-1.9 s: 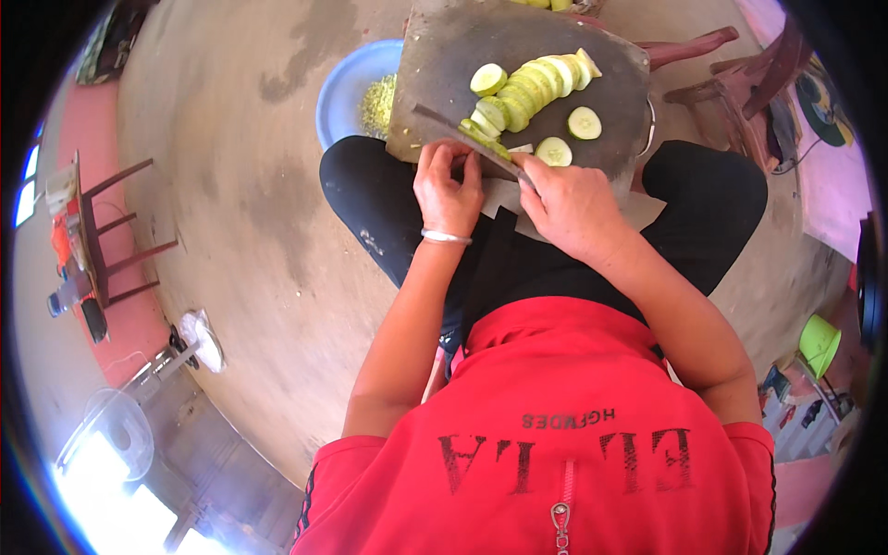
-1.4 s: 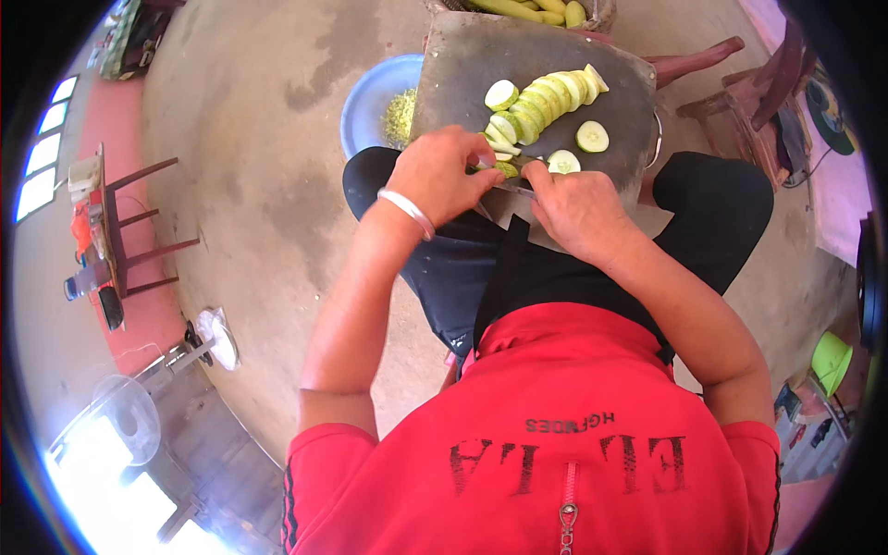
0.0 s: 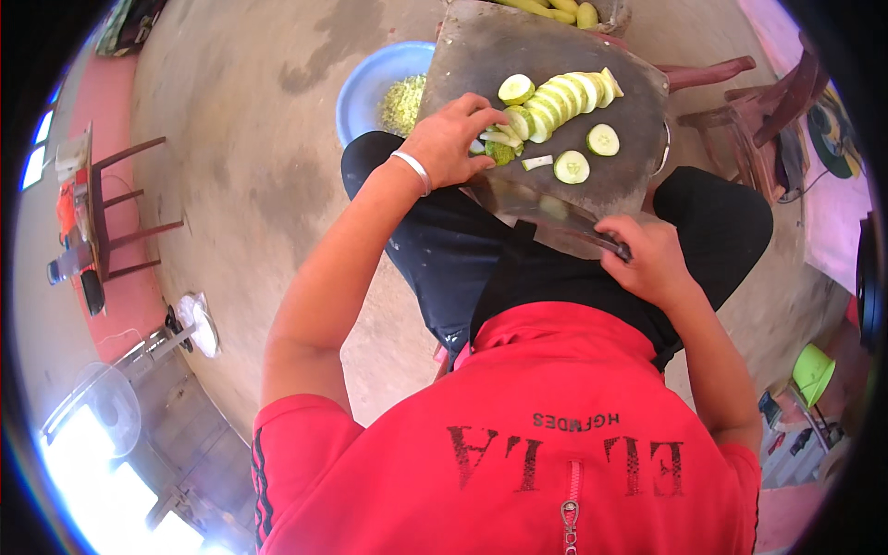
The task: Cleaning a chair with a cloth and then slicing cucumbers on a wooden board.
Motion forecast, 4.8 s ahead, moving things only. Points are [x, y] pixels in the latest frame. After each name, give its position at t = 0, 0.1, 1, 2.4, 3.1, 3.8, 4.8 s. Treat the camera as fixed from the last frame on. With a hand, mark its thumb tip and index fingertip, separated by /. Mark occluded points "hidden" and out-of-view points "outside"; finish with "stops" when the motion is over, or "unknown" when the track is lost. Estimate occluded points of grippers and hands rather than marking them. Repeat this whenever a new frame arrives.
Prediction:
dark steel cleaver: [555, 215] [578, 217] [563, 163] [533, 139] [521, 130] [510, 131] [513, 120]
left hand: [485, 158]/[499, 123] [488, 162]/[510, 125] [504, 166]/[512, 133] [510, 153]/[498, 130] [508, 150]/[499, 133] [500, 153]/[491, 138] [486, 158]/[485, 141]
right hand: [604, 249]/[606, 229] [616, 254]/[619, 234] [592, 209]/[599, 196] [551, 187]/[565, 191] [543, 177]/[559, 178] [536, 177]/[551, 179] [541, 159]/[556, 164]

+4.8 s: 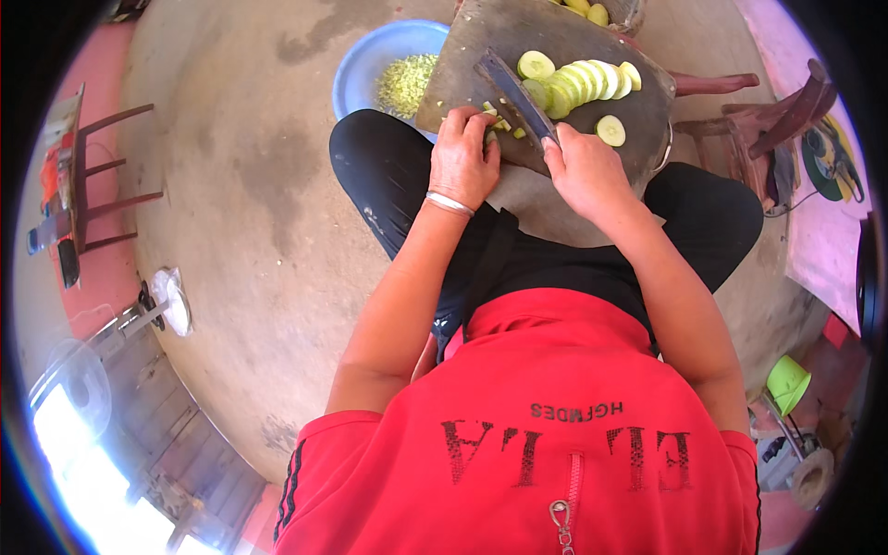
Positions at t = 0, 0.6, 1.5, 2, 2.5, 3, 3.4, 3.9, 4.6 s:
dark steel cleaver: [522, 101] [514, 108] [514, 103] [517, 107] [511, 111] [518, 112] [497, 103] [496, 105] [491, 119]
bunch of chopped cucumber pieces: [495, 122] [491, 122] [491, 120] [491, 120] [490, 119] [493, 123] [492, 120] [501, 117] [513, 113]
right hand: [547, 143]/[561, 150] [542, 149]/[557, 154] [543, 150]/[559, 158] [545, 151]/[560, 157] [544, 152]/[559, 156] [546, 154]/[562, 160] [529, 148]/[546, 154] [529, 145]/[545, 151] [525, 158]/[540, 163]

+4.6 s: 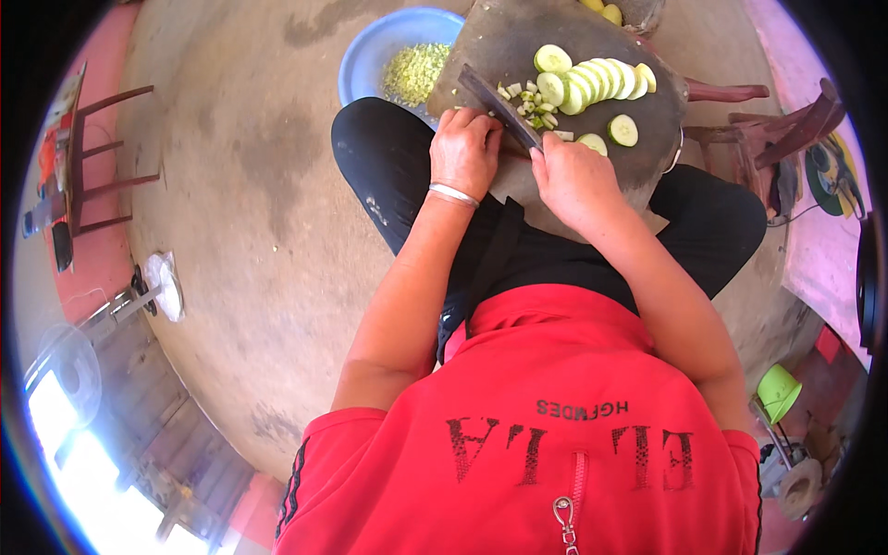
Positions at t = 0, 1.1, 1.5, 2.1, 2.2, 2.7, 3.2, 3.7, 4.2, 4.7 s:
dark steel cleaver: [504, 111] [540, 154] [537, 157] [584, 142] [582, 127] [583, 121] [556, 124] [540, 116] [551, 101] [555, 101]
left hand: [498, 132]/[495, 126] [546, 123]/[507, 103] [549, 125]/[526, 103] [502, 116]/[501, 91] [516, 132]/[510, 98] [548, 131]/[531, 89] [531, 138]/[509, 92] [517, 127]/[507, 106] [513, 134]/[494, 102] [506, 131]/[499, 99]
right hand: [537, 152]/[551, 158] [578, 185]/[581, 166] [582, 189]/[585, 173] [614, 199]/[616, 183] [607, 181]/[609, 170] [607, 178]/[610, 168] [577, 180]/[589, 183] [572, 168]/[584, 172] [579, 156]/[592, 160] [579, 148]/[592, 154]

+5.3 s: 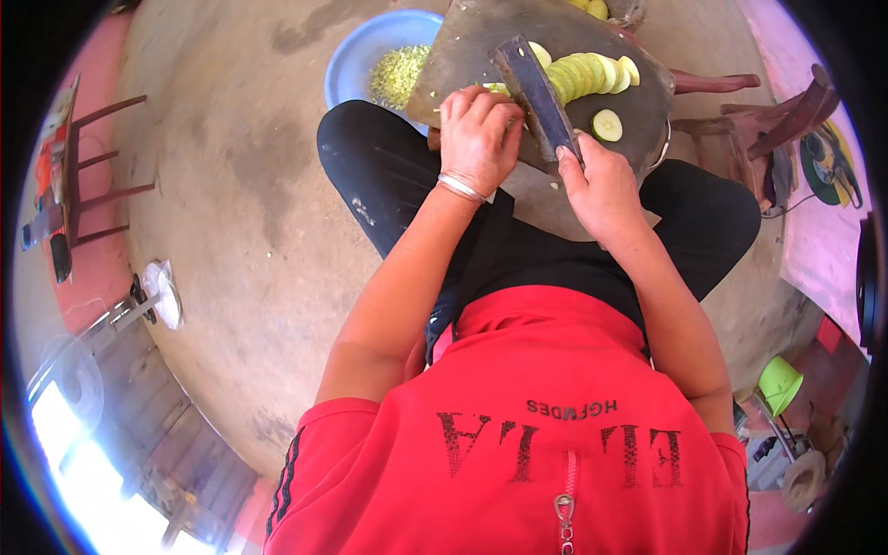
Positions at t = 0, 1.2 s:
dark steel cleaver: [540, 103] [551, 156]
left hand: [521, 124]/[523, 109] [518, 71]/[500, 62]
right hand: [561, 152]/[573, 157] [609, 198]/[608, 171]

